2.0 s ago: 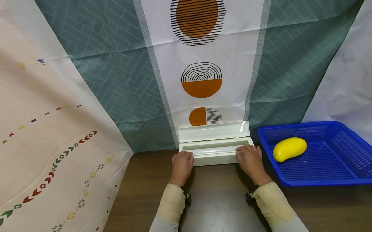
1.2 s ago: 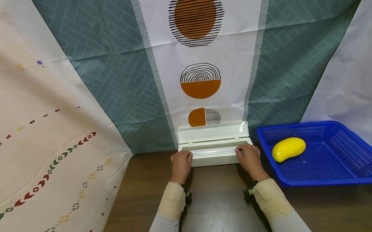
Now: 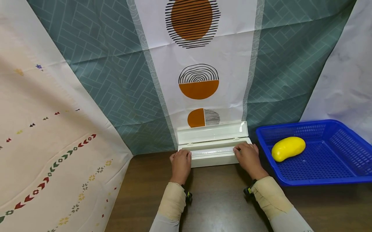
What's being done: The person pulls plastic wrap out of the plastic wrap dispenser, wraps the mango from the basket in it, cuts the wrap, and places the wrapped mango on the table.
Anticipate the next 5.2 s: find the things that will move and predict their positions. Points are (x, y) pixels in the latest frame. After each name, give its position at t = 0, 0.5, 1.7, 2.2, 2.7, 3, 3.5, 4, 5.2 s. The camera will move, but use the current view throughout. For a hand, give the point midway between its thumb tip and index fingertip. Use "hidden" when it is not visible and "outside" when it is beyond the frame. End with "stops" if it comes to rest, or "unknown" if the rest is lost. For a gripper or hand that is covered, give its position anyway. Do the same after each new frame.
left hand: (189, 154) (189, 153) (188, 151) (188, 150) (187, 150) (187, 149) stops
right hand: (233, 150) (233, 149) (233, 146) (234, 145) (234, 144) (235, 145) (235, 144) (235, 142) (240, 144)

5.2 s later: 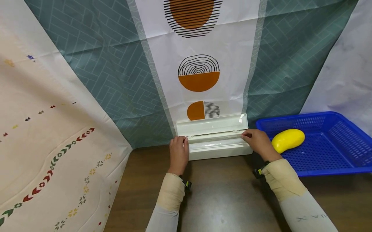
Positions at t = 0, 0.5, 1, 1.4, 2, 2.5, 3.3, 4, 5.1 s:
left hand: (186, 140) (186, 140) (185, 140) (184, 140) (182, 140) (181, 140) (179, 139) (178, 138) (175, 138)
right hand: (240, 137) (240, 135) (241, 134) (241, 134) (241, 133) (242, 132) (243, 130) (245, 130) (248, 130)

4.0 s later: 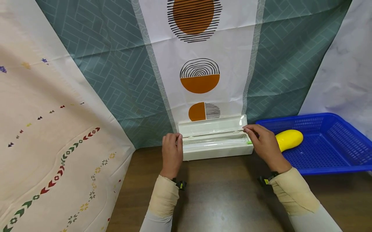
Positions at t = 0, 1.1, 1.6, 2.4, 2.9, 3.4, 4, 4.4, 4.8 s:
clear plastic wrap: (214, 139) (214, 139) (214, 140) (217, 145) (219, 154) (221, 164) (220, 171) (221, 175) (221, 176)
left hand: (180, 137) (177, 137) (177, 139) (178, 148) (181, 162) (187, 175) (190, 187) (191, 193) (193, 198)
right hand: (244, 129) (247, 129) (249, 130) (253, 141) (258, 158) (258, 170) (255, 182) (254, 190) (251, 193)

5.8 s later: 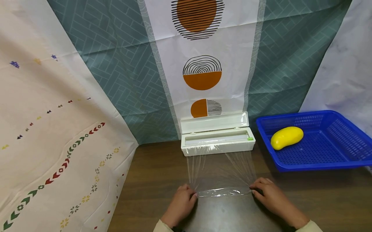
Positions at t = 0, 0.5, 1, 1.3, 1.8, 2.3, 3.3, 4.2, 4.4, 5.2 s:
left hand: (195, 197) (194, 198) (192, 202) (193, 199) (194, 190) (198, 181) (194, 167) stops
right hand: (249, 191) (253, 193) (256, 196) (255, 195) (256, 185) (261, 172) (281, 149) (281, 142) (279, 142) (275, 144)

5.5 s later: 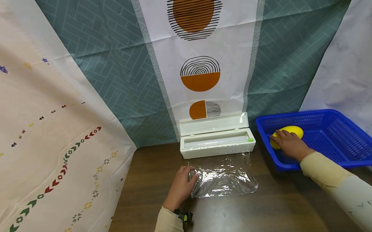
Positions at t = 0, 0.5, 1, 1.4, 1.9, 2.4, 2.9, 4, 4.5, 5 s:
yellow mango: (287, 137) (290, 139) (297, 143) (298, 147) (295, 149) (294, 148) (293, 147) (284, 152) (279, 155) (272, 157)
right hand: (275, 142) (278, 143) (280, 146) (281, 148) (278, 150) (280, 150) (278, 147) (270, 150) (264, 152) (258, 154)

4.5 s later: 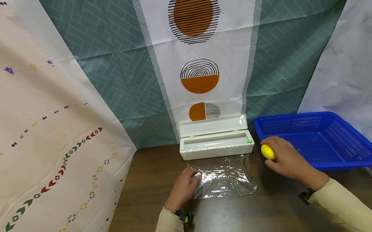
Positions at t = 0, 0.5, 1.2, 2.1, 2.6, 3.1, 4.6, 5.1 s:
yellow mango: (277, 155) (270, 157) (255, 158) (237, 161) (230, 163) (227, 166) (223, 155) (219, 155)
left hand: (197, 175) (198, 175) (200, 173) (210, 168) (213, 169) (219, 171) (206, 161) (204, 160)
right hand: (262, 152) (257, 154) (244, 155) (229, 159) (226, 160) (226, 161) (232, 151) (230, 154)

